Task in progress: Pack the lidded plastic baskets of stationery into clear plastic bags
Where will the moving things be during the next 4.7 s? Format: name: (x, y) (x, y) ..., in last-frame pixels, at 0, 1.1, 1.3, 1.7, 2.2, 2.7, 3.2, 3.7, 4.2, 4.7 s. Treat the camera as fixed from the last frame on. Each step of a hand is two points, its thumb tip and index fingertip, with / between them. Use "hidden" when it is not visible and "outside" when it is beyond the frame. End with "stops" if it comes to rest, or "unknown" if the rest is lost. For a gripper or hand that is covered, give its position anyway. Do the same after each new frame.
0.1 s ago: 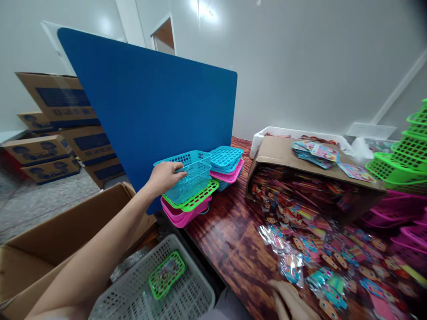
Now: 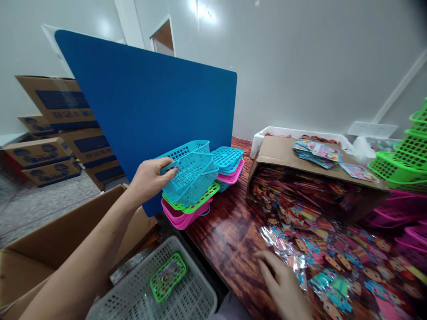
empty blue plastic basket: (189, 171) (237, 238) (231, 222) (225, 214) stops
bunch of cartoon stationery packets: hidden hidden hidden hidden hidden hidden (289, 270) (283, 241) (305, 304) (287, 280)
left hand: (179, 169)/(176, 173) (222, 274)/(234, 270) (228, 246)/(233, 247) (287, 258)/(294, 256) (302, 262)/(302, 252) (307, 275)/(300, 256) (289, 271)/(290, 258) (302, 253)/(294, 240) (293, 293)/(288, 300) (271, 280)/(261, 278)
right hand: (262, 270)/(255, 267) (265, 232)/(265, 228) (329, 270)/(319, 259) (343, 241)/(370, 250) (348, 284)/(346, 272) (351, 308)/(354, 291) outside/(378, 318) (341, 308)/(332, 291) (315, 313)/(311, 279) outside

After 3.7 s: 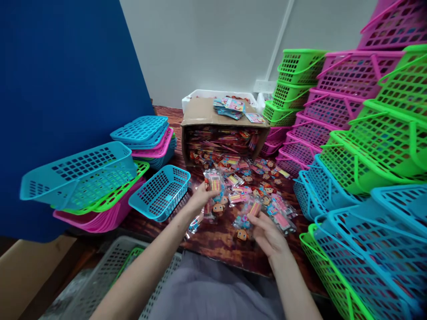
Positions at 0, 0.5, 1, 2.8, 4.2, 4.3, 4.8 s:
bunch of cartoon stationery packets: (213, 191) (230, 225) (219, 217) (222, 233) (233, 248) stops
left hand: (225, 193)/(221, 187) (221, 224)/(221, 230) (207, 225)/(202, 228) (203, 224)/(211, 221) (219, 259)/(218, 249) (219, 258)/(218, 247) (213, 261)/(205, 240)
right hand: (247, 215)/(245, 207) (236, 226)/(233, 207) (263, 231)/(264, 217) (241, 241)/(225, 220) (248, 257)/(241, 232) stops

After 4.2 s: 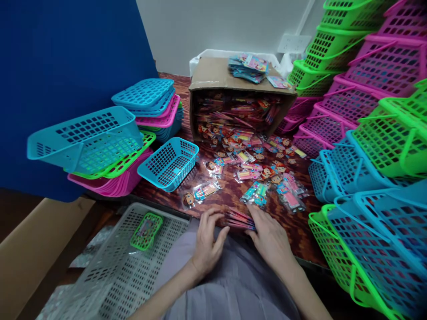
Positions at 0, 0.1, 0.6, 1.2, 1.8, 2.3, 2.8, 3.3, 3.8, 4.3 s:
bunch of cartoon stationery packets: (239, 220) (239, 220) (239, 220) (248, 227) (235, 230) (226, 214) (224, 219) (212, 201) (228, 216) (225, 217)
pink cartoon stationery packet: (202, 193) (202, 193) (202, 193) (202, 193) (204, 195) (228, 201) hidden hidden hidden hidden
green cartoon stationery packet: (254, 194) (254, 194) (254, 194) (254, 194) (254, 194) (254, 194) (246, 193) (228, 197) (231, 207) (223, 200)
left hand: (225, 227)/(225, 219) (225, 227)/(224, 217) (219, 229)/(212, 210) (241, 225)/(247, 206) (223, 228)/(232, 223) (217, 217)/(225, 208) (210, 215)/(221, 214) (218, 211)/(218, 210) (209, 214)/(234, 211) (209, 211)/(226, 205)
right hand: (253, 228)/(247, 206) (253, 228)/(248, 206) (252, 228)/(248, 206) (255, 230)/(248, 209) (207, 195)/(201, 190) (248, 203)/(240, 197) (244, 187)/(250, 192) (224, 210)/(230, 211) (261, 203)/(262, 201) (261, 208)/(265, 210)

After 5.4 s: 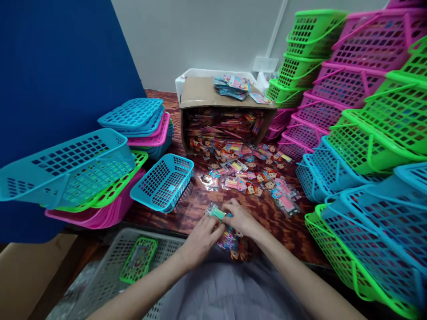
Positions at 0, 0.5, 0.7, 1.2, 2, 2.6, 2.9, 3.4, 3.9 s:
bunch of cartoon stationery packets: (228, 240) (231, 240) (228, 242) (232, 236) (227, 228) (225, 226) (226, 224) (228, 224) (229, 219)
green cartoon stationery packet: (218, 214) (233, 207) hidden hidden hidden hidden hidden hidden hidden
left hand: (219, 234)/(227, 227) (216, 234)/(225, 228) (214, 232)/(227, 221) (218, 230)/(223, 229) (211, 226)/(219, 204) (212, 230)/(218, 211) (211, 230)/(211, 206) (215, 228)/(213, 208) (214, 223)/(216, 209)
right hand: (223, 220)/(221, 216) (240, 214)/(230, 190) (232, 230)/(222, 201) (237, 187)/(234, 181) (232, 221)/(226, 209) (225, 228)/(224, 213) (229, 221)/(227, 210) (232, 220)/(230, 209) (239, 214)/(229, 198)

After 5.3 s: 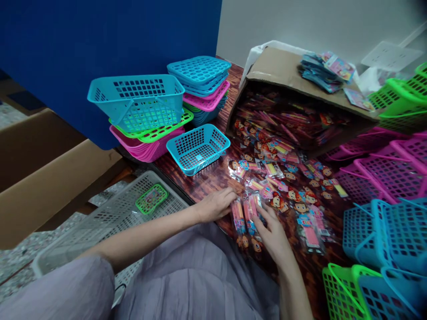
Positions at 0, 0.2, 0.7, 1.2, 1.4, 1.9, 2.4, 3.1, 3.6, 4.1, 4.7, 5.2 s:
bunch of cartoon stationery packets: (246, 218) (248, 218) (247, 221) (241, 221) (241, 221) (240, 221) (244, 224) (248, 223) (251, 218) (247, 231) stops
pink cartoon stationery packet: (262, 189) (262, 189) (262, 189) (262, 189) (262, 189) (262, 189) (262, 189) (262, 189) (262, 189) (262, 189) (257, 199) (259, 210)
left hand: (232, 206)/(236, 203) (236, 208)/(246, 201) (236, 210)/(244, 207) (228, 214)/(237, 211) (228, 215)/(237, 211) (229, 214)/(238, 210) (230, 213)/(237, 211) (231, 213)/(242, 206) (239, 214)/(249, 199) (237, 218)/(244, 219) (236, 217)/(246, 213) (238, 219)/(246, 216)
right hand: (254, 215)/(252, 202) (254, 215)/(252, 201) (250, 217)/(250, 202) (241, 223)/(250, 200) (239, 225)/(246, 202) (248, 222)/(260, 202) (256, 222)/(264, 202) (261, 221)/(266, 203) (260, 222)/(265, 204) (275, 195)/(272, 190) (262, 203)/(266, 200) (260, 215)/(258, 209)

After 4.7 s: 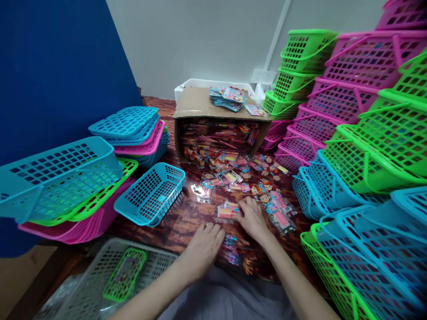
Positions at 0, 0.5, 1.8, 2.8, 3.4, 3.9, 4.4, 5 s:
bunch of cartoon stationery packets: (232, 251) (232, 250) (233, 240) (225, 251) (217, 245) (227, 250) (231, 257) (220, 249)
pink cartoon stationery packet: (230, 212) (235, 222) hidden hidden hidden hidden hidden hidden
pink cartoon stationery packet: (280, 218) (280, 218) (280, 218) (252, 224) (250, 219) (244, 225) (227, 230) hidden
left hand: (217, 243)/(225, 233) (219, 244)/(225, 237) (219, 241)/(228, 224) (207, 253)/(219, 244) (202, 247)/(214, 233) (217, 259)/(222, 239) (210, 259)/(223, 241) (204, 251)/(214, 241)
right hand: (236, 213)/(237, 208) (237, 226)/(234, 221) (253, 207)/(246, 209) (251, 217)/(255, 212) (250, 224)/(253, 222) (248, 220)/(243, 218) (232, 235)/(228, 227) (254, 227)/(245, 219)

